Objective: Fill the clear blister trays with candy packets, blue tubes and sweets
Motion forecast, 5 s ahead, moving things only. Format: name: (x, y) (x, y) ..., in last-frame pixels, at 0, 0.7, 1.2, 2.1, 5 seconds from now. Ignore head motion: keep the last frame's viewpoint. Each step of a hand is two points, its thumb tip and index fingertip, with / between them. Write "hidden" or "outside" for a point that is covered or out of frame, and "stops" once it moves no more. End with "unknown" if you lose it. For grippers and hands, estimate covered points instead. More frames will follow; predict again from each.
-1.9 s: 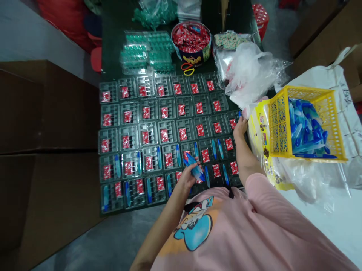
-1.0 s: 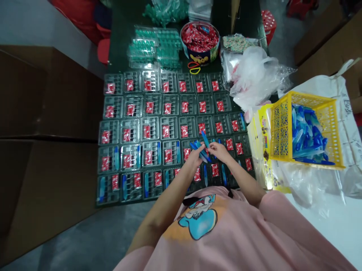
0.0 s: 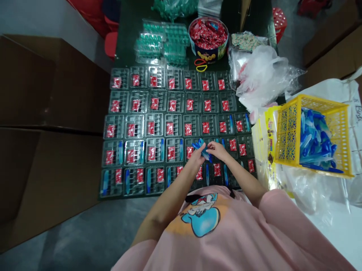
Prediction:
bunch of blue tubes: (202, 150) (199, 155) (196, 152) (177, 154) hidden
blue tube: hidden hidden (197, 146) (198, 127) (198, 127)
blue tube: hidden hidden hidden (177, 149) (180, 127)
left hand: (206, 143)/(205, 145) (198, 148)/(198, 146) (197, 147)/(196, 144) (179, 151)/(178, 147) (206, 156)/(210, 153)
right hand: (205, 152)/(207, 150) (215, 127)/(216, 123) (198, 152)/(198, 148) (181, 152)/(182, 148) (310, 140)/(314, 141)

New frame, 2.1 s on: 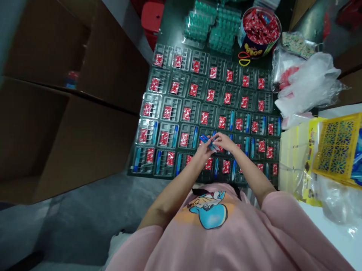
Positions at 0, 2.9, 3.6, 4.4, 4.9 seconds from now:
bunch of blue tubes: hidden (348, 159) outside (239, 186) (135, 227)
blue tube: (213, 139) (215, 117) stops
left hand: (212, 140)/(209, 137) (243, 151)/(247, 148) (283, 153)/(285, 150) (241, 166)/(240, 162) (130, 225)/(148, 210)
right hand: (213, 141)/(214, 138) (345, 155)/(349, 156) outside (237, 194)/(235, 185) (130, 223)/(139, 214)

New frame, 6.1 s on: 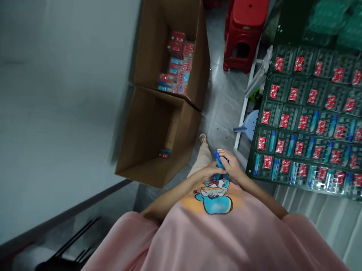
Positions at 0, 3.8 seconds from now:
bunch of blue tubes: (219, 163) (194, 124)
left hand: (227, 173)/(229, 166) (200, 124)/(198, 126)
right hand: (221, 158)/(216, 156) (220, 113)/(221, 116)

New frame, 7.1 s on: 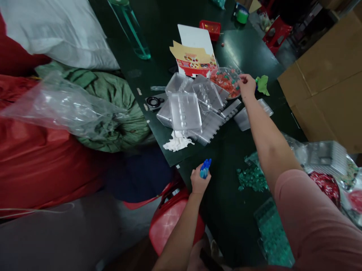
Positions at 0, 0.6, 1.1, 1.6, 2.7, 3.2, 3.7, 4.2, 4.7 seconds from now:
bunch of blue tubes: (205, 169) (241, 193) outside outside outside outside outside (294, 263) outside
left hand: (208, 173)/(204, 164) (248, 201)/(242, 193) outside outside outside outside unknown
right hand: (236, 78)/(236, 79) (287, 228)/(277, 220) outside outside outside outside outside outside outside/(302, 267)

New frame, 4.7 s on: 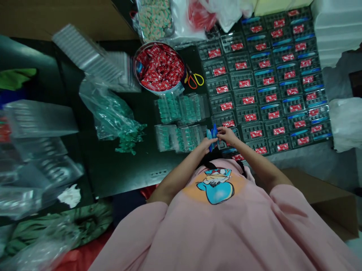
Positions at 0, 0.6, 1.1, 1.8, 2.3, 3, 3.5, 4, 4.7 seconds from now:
bunch of blue tubes: (212, 138) (206, 134) (210, 122) (203, 116) (204, 112) (202, 108) (202, 105) hidden hidden
blue tube: hidden hidden hidden hidden (214, 103) (211, 82) (213, 81) stops
blue tube: hidden hidden hidden hidden hidden hidden hidden (199, 108) (199, 75)
left hand: (219, 139)/(218, 136) (213, 132)/(213, 131) (216, 122)/(216, 121) (208, 114)/(208, 109) (211, 109)/(211, 108) (207, 106)/(206, 101) (208, 98)/(206, 97) (205, 102)/(206, 104) (209, 93)/(205, 89)
right hand: (217, 136)/(216, 130) (220, 118)/(218, 118) (214, 117)/(213, 111) (217, 100)/(213, 100) (210, 97)/(209, 95) (208, 84)/(205, 82) (208, 71)/(205, 67) (205, 66)/(202, 68) (205, 81)/(200, 79)

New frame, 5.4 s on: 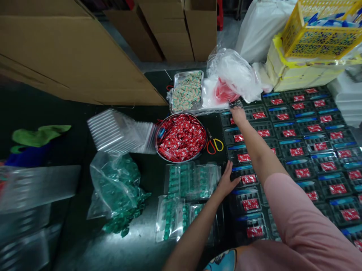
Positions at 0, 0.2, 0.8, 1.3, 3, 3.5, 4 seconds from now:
right hand: (233, 112)/(231, 112) (233, 111)/(230, 111) (233, 120)/(229, 114) (251, 166)/(248, 162) outside outside outside

